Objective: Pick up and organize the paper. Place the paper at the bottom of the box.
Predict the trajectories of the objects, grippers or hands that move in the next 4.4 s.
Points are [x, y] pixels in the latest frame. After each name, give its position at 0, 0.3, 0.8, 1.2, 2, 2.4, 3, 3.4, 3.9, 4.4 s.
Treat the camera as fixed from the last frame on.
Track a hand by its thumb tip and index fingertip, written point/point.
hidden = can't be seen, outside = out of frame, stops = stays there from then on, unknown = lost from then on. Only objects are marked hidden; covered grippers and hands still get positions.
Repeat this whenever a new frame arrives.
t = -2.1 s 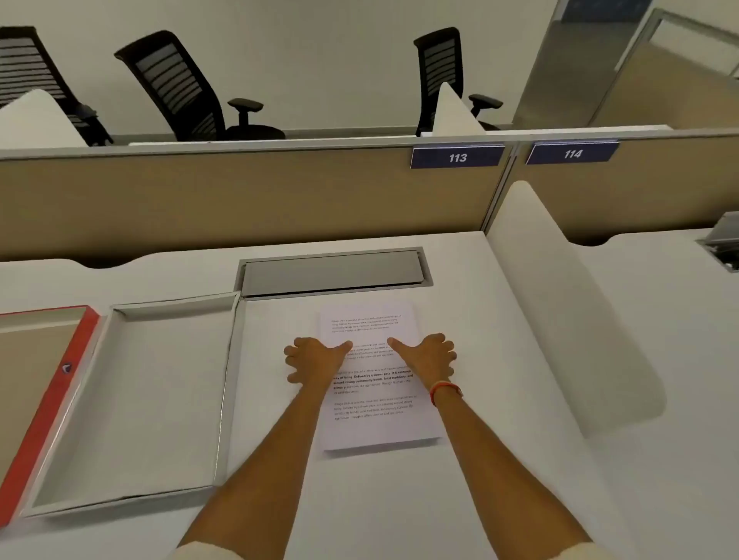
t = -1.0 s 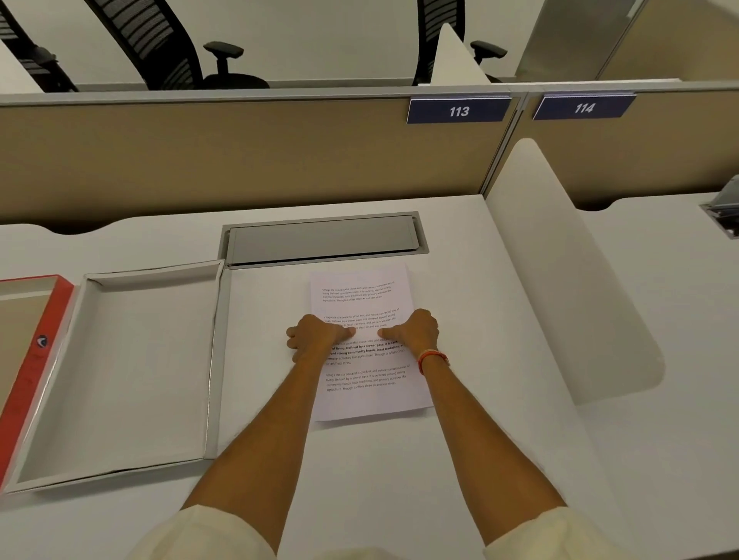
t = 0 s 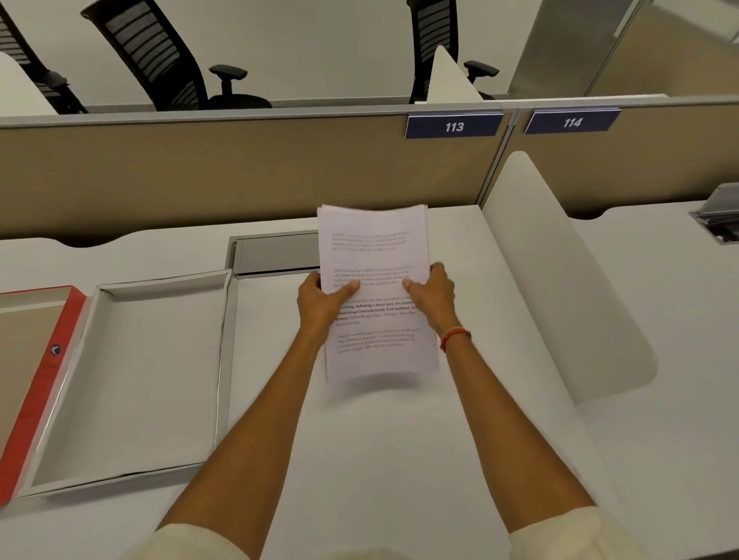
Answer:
stack of printed paper: [378, 294] [376, 257] [382, 273] [381, 275] [377, 271] [376, 270] [346, 264] [293, 285] [196, 311] [144, 329]
left hand: [358, 281]/[337, 276] [350, 268]/[327, 252] [355, 276]/[330, 259] [354, 283]/[327, 261] [351, 277]/[331, 256] [344, 274]/[330, 263] [306, 240]/[292, 235] [251, 255]/[249, 253] [158, 280]/[153, 277] [108, 304]/[100, 300]
right hand: [405, 277]/[422, 271] [410, 268]/[426, 255] [412, 282]/[428, 265] [405, 280]/[427, 256] [401, 275]/[422, 254] [406, 270]/[422, 257] [374, 240]/[388, 236] [319, 257]/[332, 249] [223, 282]/[242, 272] [168, 303]/[193, 293]

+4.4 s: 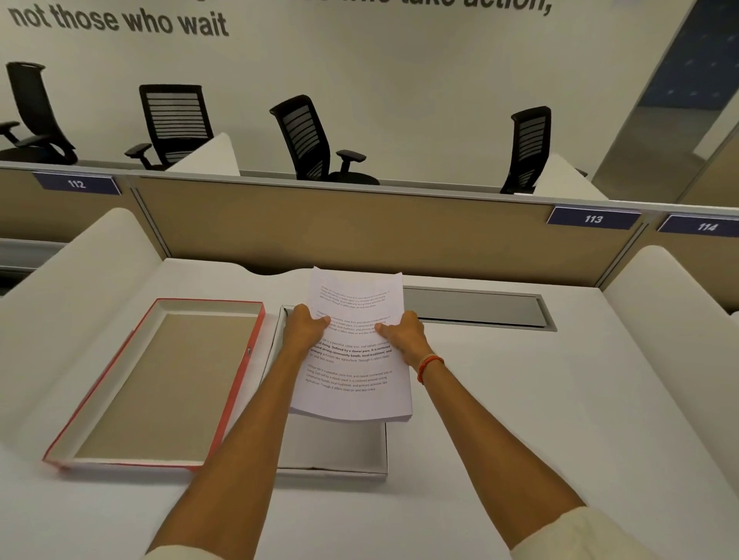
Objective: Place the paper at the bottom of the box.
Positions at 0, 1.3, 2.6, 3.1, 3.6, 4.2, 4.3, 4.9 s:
stack of printed paper: [353, 344] [326, 375] [327, 379] stops
left hand: [327, 319]/[315, 316] [304, 356]/[299, 354] [300, 365]/[303, 366] [300, 364]/[301, 365] [300, 365]/[301, 365] [291, 366]/[293, 363] stops
right hand: [374, 326]/[386, 322] [351, 367]/[350, 361] [360, 380]/[359, 370] [364, 382]/[366, 371] [368, 384]/[368, 372] [370, 386]/[366, 376] [369, 385]/[368, 374] [364, 385]/[367, 374]

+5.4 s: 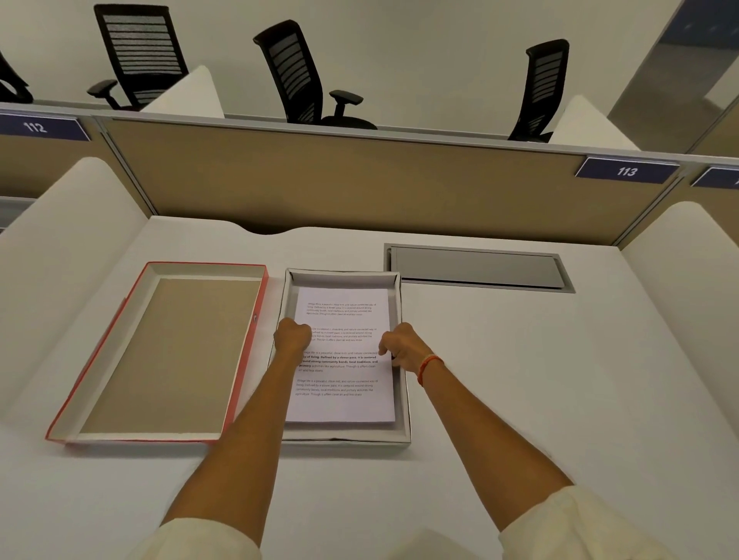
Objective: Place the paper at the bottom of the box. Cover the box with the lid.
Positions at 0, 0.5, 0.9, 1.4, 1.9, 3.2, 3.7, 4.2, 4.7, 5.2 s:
left hand: [300, 334]/[302, 335] [298, 325]/[302, 336] [309, 372]/[328, 385] [311, 378]/[330, 379] [307, 381]/[328, 385] [301, 379]/[329, 388] [309, 366]/[334, 378] [265, 331]/[279, 334] [186, 320]/[186, 320] [135, 359]/[85, 347]
right hand: [385, 355]/[384, 342] [371, 297]/[373, 290] [355, 282]/[356, 275] [362, 277]/[362, 284] [360, 281]/[357, 288] [358, 288]/[349, 294] [358, 282]/[350, 284] [341, 287]/[330, 288] [292, 311]/[295, 307] [223, 370]/[254, 341]

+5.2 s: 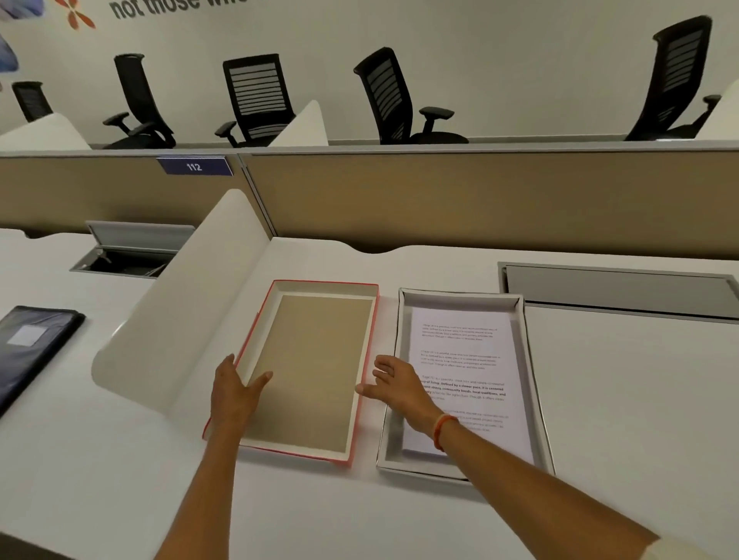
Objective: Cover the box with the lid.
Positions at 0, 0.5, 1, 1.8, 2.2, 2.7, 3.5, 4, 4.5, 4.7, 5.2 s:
red-edged box lid: [305, 367] [303, 367] [302, 364] [324, 344] [349, 349] [365, 346] [439, 336] [454, 331] [462, 370] [461, 375] [461, 381]
left hand: [272, 373]/[232, 358] [239, 392]/[229, 383] [233, 372]/[226, 366] [286, 331]/[275, 328] [334, 322]/[309, 311] [309, 283]/[298, 302] [362, 318]/[384, 340] [388, 318]/[396, 330] [402, 334]/[392, 334] [403, 341]/[390, 338] [406, 347]/[389, 339]
right hand: [354, 392]/[377, 362] [341, 417]/[352, 396] [345, 422]/[354, 398] [350, 349]/[362, 342] [349, 285]/[343, 304] [362, 290]/[366, 284] [496, 264]/[479, 262] [546, 288]/[526, 292] [542, 340]/[547, 365] [539, 351]/[541, 375] [535, 360]/[533, 371]

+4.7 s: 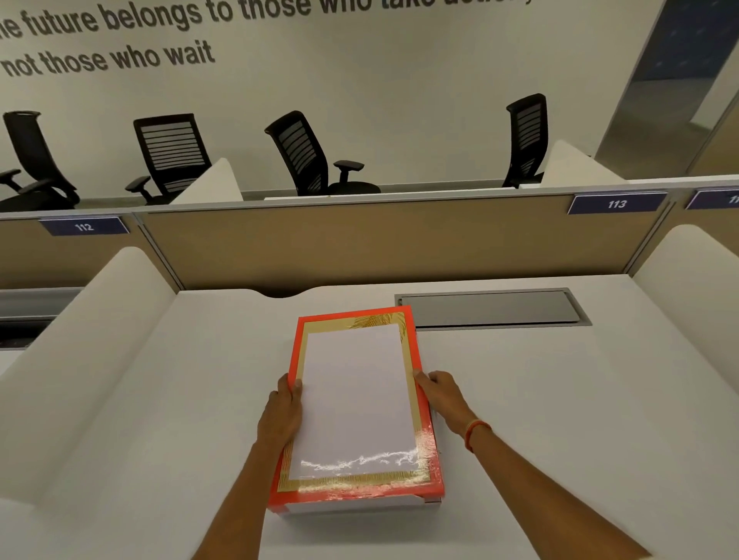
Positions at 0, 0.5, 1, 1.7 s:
left hand: [297, 378]/[289, 377] [302, 384]/[290, 378] [324, 384]/[310, 358] [329, 385]/[313, 361]
right hand: [415, 369]/[420, 390] [416, 378]/[418, 389] [393, 385]/[409, 353] [384, 394]/[409, 358]

